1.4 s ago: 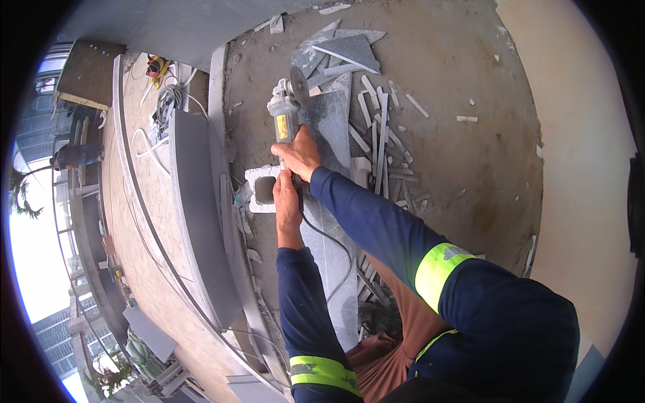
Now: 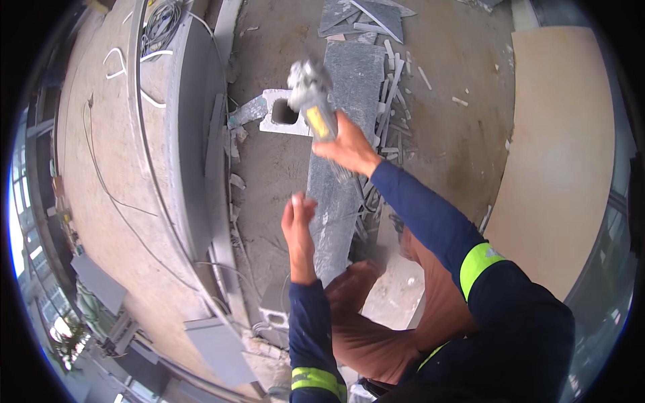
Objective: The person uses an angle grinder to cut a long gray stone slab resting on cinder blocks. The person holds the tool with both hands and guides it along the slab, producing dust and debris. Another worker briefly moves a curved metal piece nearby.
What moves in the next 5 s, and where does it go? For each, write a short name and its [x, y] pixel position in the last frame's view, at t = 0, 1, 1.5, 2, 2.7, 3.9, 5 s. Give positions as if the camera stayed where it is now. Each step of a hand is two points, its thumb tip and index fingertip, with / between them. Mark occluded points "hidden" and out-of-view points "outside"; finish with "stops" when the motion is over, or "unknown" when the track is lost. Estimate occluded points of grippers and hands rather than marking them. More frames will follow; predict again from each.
gray angle grinder with yellow label: [316, 113] [311, 173] [224, 172] [231, 209] [279, 214] [320, 64] [326, 51]
left hand: [293, 197]/[302, 194] [319, 194]/[318, 186] [194, 155]/[241, 166] [212, 179]/[245, 183] [286, 236]/[292, 226] [323, 61]/[322, 69] [327, 44]/[330, 53]
right hand: [318, 147]/[325, 123] [297, 232]/[324, 201] [210, 228]/[251, 187] [221, 259]/[252, 234] [261, 256]/[294, 228] [300, 111]/[320, 106] [307, 93]/[326, 88]

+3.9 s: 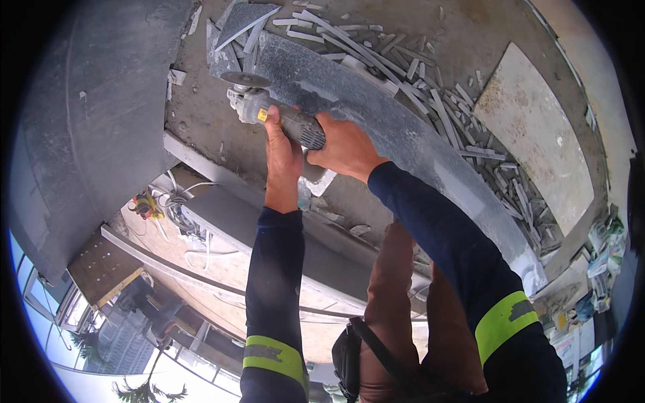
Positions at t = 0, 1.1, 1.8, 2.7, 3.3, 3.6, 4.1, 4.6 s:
gray angle grinder with yellow label: [270, 112] [259, 98] [264, 118] [266, 126] [273, 134] [272, 135] [298, 144] [337, 229]
left hand: [266, 109]/[281, 106] [251, 95]/[268, 89] [257, 116]/[270, 106] [266, 124]/[279, 112] [269, 139]/[283, 120] [271, 140]/[281, 123] [323, 148]/[325, 140] [355, 241]/[352, 224]
right hand: [315, 156]/[322, 128] [300, 136]/[305, 110] [309, 153]/[311, 126] [312, 159]/[312, 128] [321, 174]/[319, 142] [319, 174]/[319, 140] [340, 188]/[345, 152] [364, 280]/[380, 237]

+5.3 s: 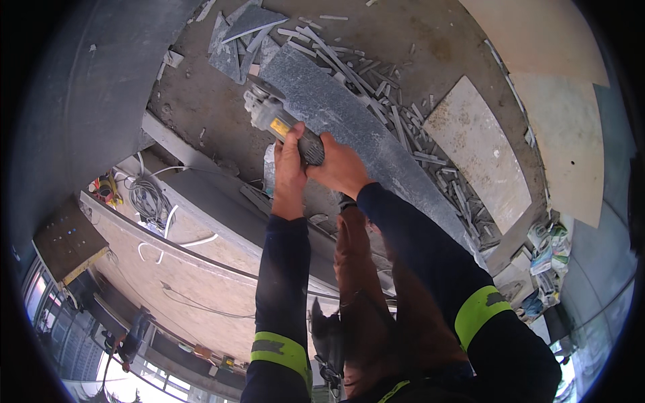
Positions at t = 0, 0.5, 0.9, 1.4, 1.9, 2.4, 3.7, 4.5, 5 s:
gray angle grinder with yellow label: [281, 123] [270, 93] [269, 88] [268, 88] [269, 88] [270, 88] [267, 83] [267, 85] [270, 88]
left hand: [300, 124]/[299, 122] [268, 95]/[286, 98] [265, 91]/[283, 96] [265, 91]/[283, 95] [266, 90]/[283, 96] [266, 90]/[283, 96] [270, 91]/[286, 93] [273, 91]/[288, 98] [277, 95]/[291, 104]
right hand: [313, 169]/[324, 143] [292, 135]/[307, 117] [287, 129]/[303, 113] [287, 128]/[302, 112] [286, 128]/[301, 113] [286, 128]/[301, 113] [280, 116]/[299, 105] [282, 120]/[301, 108] [288, 126]/[304, 110]

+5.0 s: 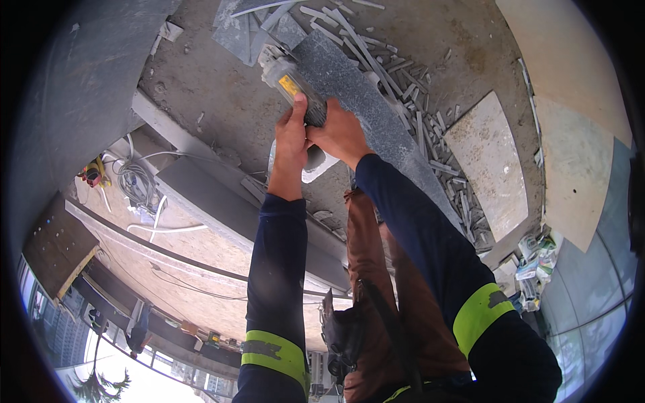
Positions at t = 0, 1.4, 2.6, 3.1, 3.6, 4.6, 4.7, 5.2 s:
gray angle grinder with yellow label: [290, 83] [289, 78] [293, 79] [295, 83] [291, 79] [302, 91] [300, 90] [293, 77]
left hand: [299, 94]/[312, 102] [383, 263]/[371, 245] [394, 263]/[384, 253] [395, 261]/[384, 253] [394, 262]/[384, 253] [392, 263]/[383, 255] [392, 263]/[383, 254] [391, 260]/[381, 250]
right hand: [309, 132]/[328, 112] [304, 120]/[324, 105] [307, 121]/[325, 108] [311, 125]/[329, 111] [305, 119]/[325, 106] [319, 137]/[335, 121] [316, 135]/[334, 120] [306, 119]/[325, 106]

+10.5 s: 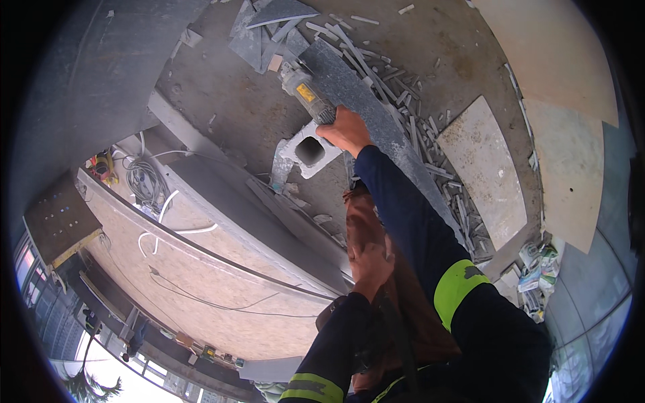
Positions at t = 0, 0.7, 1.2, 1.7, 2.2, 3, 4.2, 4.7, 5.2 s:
left hand: [389, 257]/[381, 251] [387, 256]/[380, 250] [387, 258]/[384, 251] [390, 271]/[385, 266] [389, 268]/[381, 265] [395, 269]/[385, 265] [386, 271]/[381, 267] stops

